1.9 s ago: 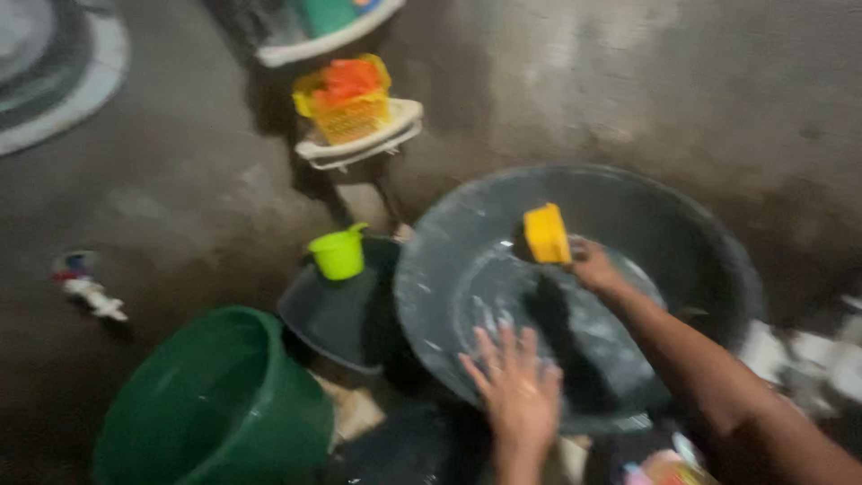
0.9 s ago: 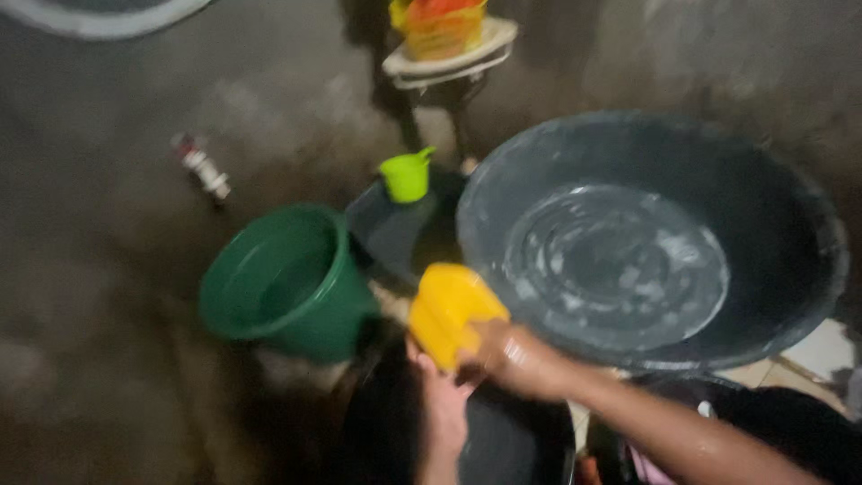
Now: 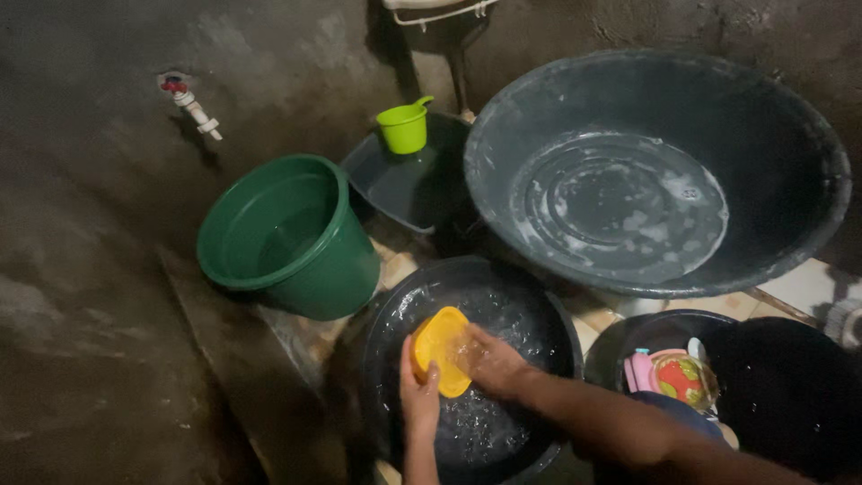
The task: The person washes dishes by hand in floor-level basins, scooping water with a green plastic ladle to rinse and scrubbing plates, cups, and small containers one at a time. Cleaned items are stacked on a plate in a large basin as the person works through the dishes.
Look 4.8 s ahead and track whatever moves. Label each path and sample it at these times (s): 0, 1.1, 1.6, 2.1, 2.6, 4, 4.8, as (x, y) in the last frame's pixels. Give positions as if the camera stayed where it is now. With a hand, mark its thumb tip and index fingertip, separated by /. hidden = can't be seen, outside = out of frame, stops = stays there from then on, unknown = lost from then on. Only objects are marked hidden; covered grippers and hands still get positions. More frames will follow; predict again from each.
yellow square plastic container: (443, 350) (462, 330) (446, 376) (449, 368) (438, 363) (683, 381) (686, 372)
left hand: (430, 363)/(405, 340) (415, 348)/(417, 333) (415, 358)/(414, 359) (423, 369)/(417, 350) (399, 364)/(429, 355) (602, 326)/(620, 304) (385, 400)/(346, 390)
right hand: (470, 401)/(450, 380) (400, 337)/(406, 327) (462, 327)/(469, 341) (445, 407)/(444, 403) (464, 329)/(447, 337) (711, 410)/(692, 342) (546, 335)/(556, 315)

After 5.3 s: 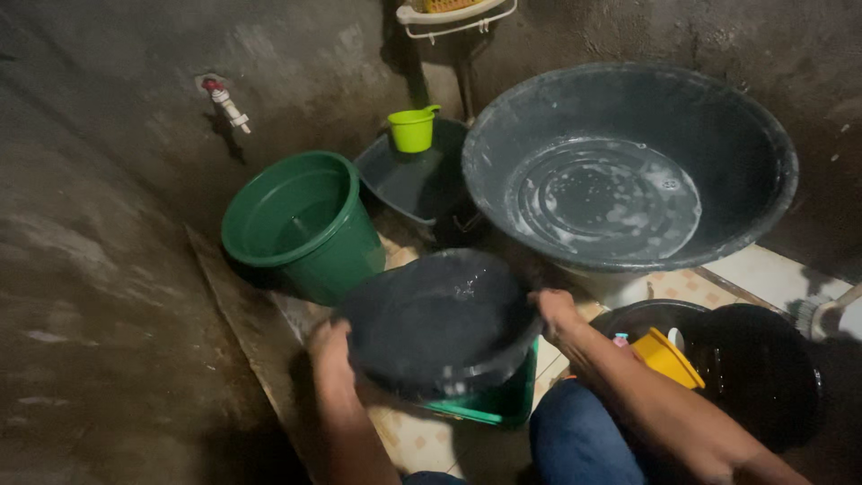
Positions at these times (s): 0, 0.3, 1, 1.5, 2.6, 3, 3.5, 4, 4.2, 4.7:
medium dark gray round basin: (439, 326) (424, 298) (413, 200) (428, 308) (491, 311) stops
lime green plastic ladle: (412, 129) (412, 129) (412, 129) (412, 129) (412, 129) (412, 129) (412, 129) (395, 131) (401, 132) (409, 181)
left hand: (349, 323)/(338, 319) (337, 246)/(333, 242) (483, 194)/(461, 155) (382, 356)/(336, 356) (367, 265)/(354, 221) (333, 217)/(337, 176) (340, 217)/(346, 179) stops
right hand: (531, 301)/(532, 295) (512, 294)/(507, 293) (422, 311)/(415, 320) (520, 296)/(532, 271) (385, 261)/(375, 223) (360, 205)/(348, 166) (397, 159)/(386, 139) (423, 149)/(418, 141) (425, 164)/(420, 156) (430, 196)/(441, 188)

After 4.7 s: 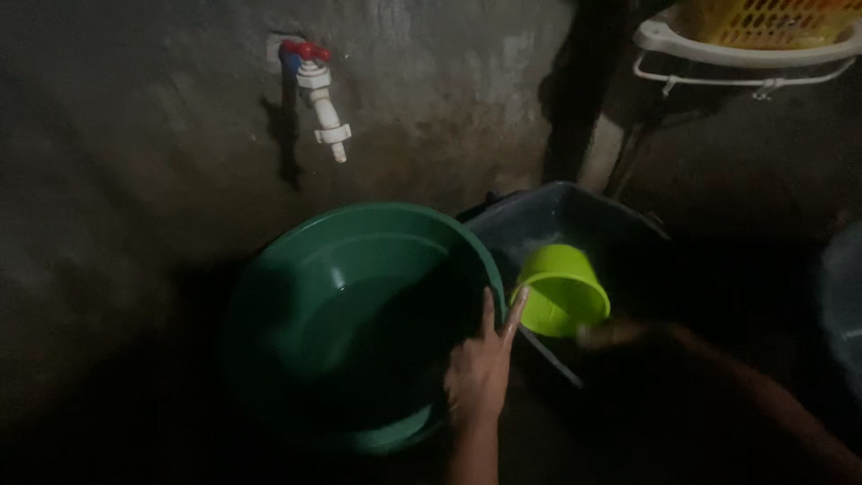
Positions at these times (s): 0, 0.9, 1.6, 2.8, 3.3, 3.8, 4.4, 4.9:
lime green plastic ladle: (560, 291) (598, 284) outside (748, 428) (617, 275) (583, 313) (814, 387) outside
left hand: (480, 360)/(513, 291) (520, 342)/(512, 290) outside outside outside/(635, 465) outside/(644, 468) outside outside
right hand: (576, 317)/(592, 306) (634, 310)/(604, 322) outside outside (620, 333)/(622, 328) (622, 317)/(609, 323) outside outside

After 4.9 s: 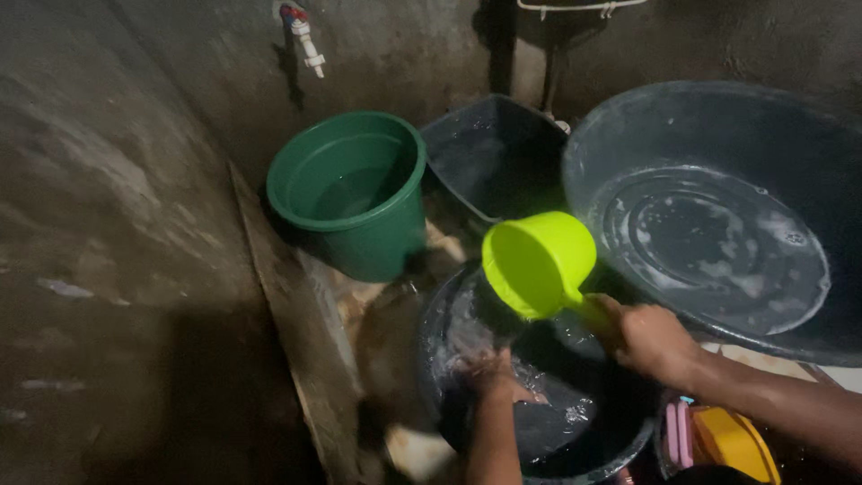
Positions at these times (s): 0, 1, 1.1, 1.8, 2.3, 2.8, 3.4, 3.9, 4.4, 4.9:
lime green plastic ladle: (539, 264) (516, 186) (492, 198) (510, 183) (538, 257) (498, 110) (531, 157) stops
black round plate: hidden hidden hidden hidden outside outside outside outside (593, 345) (534, 349)
left hand: (542, 409)/(503, 340) (508, 369)/(503, 306) (512, 370)/(507, 307) (529, 416)/(513, 341) (497, 375)/(496, 369) (489, 385)/(488, 353) (578, 366)/(572, 338) (603, 363)/(588, 337) (537, 373)/(499, 336) (591, 400)/(547, 364)
right hand: (618, 345)/(595, 289) (500, 204)/(504, 206) (495, 193)/(497, 197) (546, 238)/(547, 221) (613, 368)/(599, 328) (519, 183)/(532, 162) (843, 484)/outside outside (668, 354)/(679, 336) (762, 449)/(774, 428)

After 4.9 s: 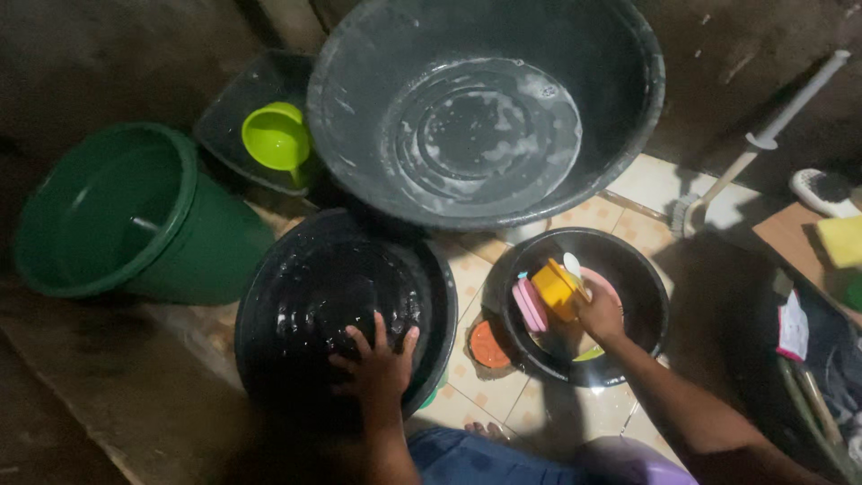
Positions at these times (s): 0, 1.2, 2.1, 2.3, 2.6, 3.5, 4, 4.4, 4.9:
yellow square plastic container: (559, 290) (333, 329) (333, 329) (333, 329) (333, 329) (283, 373) (263, 392) (278, 404) (278, 404)
pink lidded container: (528, 304) (528, 304) (528, 304) (535, 279) (556, 276) (495, 295) (327, 267) (327, 312) (327, 312)
beige cup with blue rim: (575, 342) (575, 342) (575, 342) (573, 327) (594, 333) (581, 338) (376, 321) (371, 346) (364, 383)
green patterned plate: (579, 331) (579, 331) (564, 316) (571, 314) (584, 315) (525, 333) (350, 318) (357, 357) (357, 357)
pink-rimmed white plate: (590, 304) (590, 304) (577, 300) (583, 298) (599, 299) (540, 308) (371, 293) (366, 324) (366, 324)
left hand: (419, 330)/(379, 315) (470, 318)/(451, 282) (554, 326)/(566, 287) (560, 326)/(572, 287) (549, 325)/(557, 281) (336, 364)/(310, 327) (305, 353)/(264, 341) (372, 323)/(337, 299) (443, 303)/(413, 270)
right hand: (576, 292)/(581, 270) (569, 307)/(577, 285) (595, 312)/(586, 321) (611, 311)/(605, 316) (632, 320)/(624, 313) (600, 304)/(591, 294) (423, 285)/(426, 281) (405, 312)/(427, 271) (629, 355)/(650, 342)

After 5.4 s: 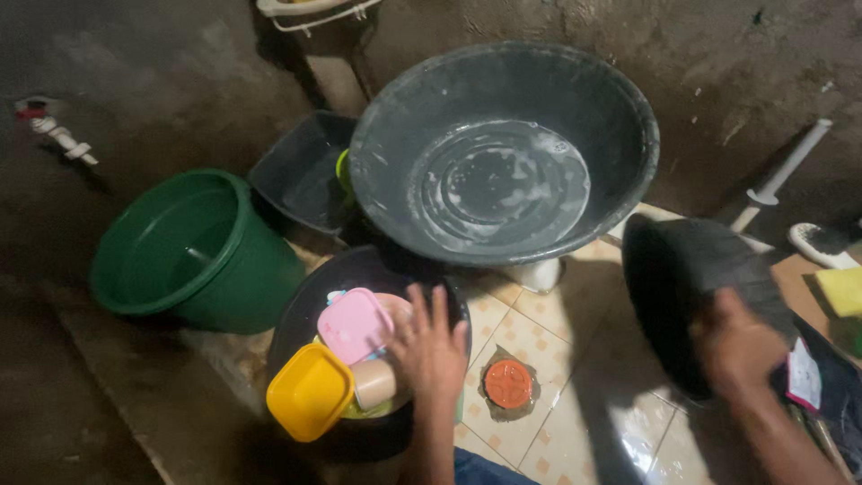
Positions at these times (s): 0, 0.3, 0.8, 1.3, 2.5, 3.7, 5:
yellow square plastic container: (310, 391) (310, 391) (304, 417) (259, 393) (259, 380) stops
small black round basin: (700, 307) (763, 200) (543, 146) (448, 200) stops
pink lidded container: (356, 325) (356, 325) (356, 325) (356, 325) (336, 329) (348, 334) (342, 328)
green patterned plate: (374, 375) (374, 375) (374, 375) (374, 375) (370, 375) (346, 383) (368, 370)
pink-rimmed white plate: (384, 344) (384, 344) (384, 344) (384, 344) (384, 344) (384, 344) (370, 258)
left hand: (465, 323)/(440, 284) (525, 291)/(520, 239) (375, 392)/(334, 354) (369, 363)/(336, 331) (367, 346)/(320, 331) (414, 347)/(405, 315) (380, 354)/(365, 311)
right hand: (703, 318)/(720, 305) (801, 279)/(807, 280) (608, 170)/(623, 170) (457, 254)/(451, 237) (399, 271)/(416, 263) (512, 190)/(515, 176) (422, 248)/(415, 232)

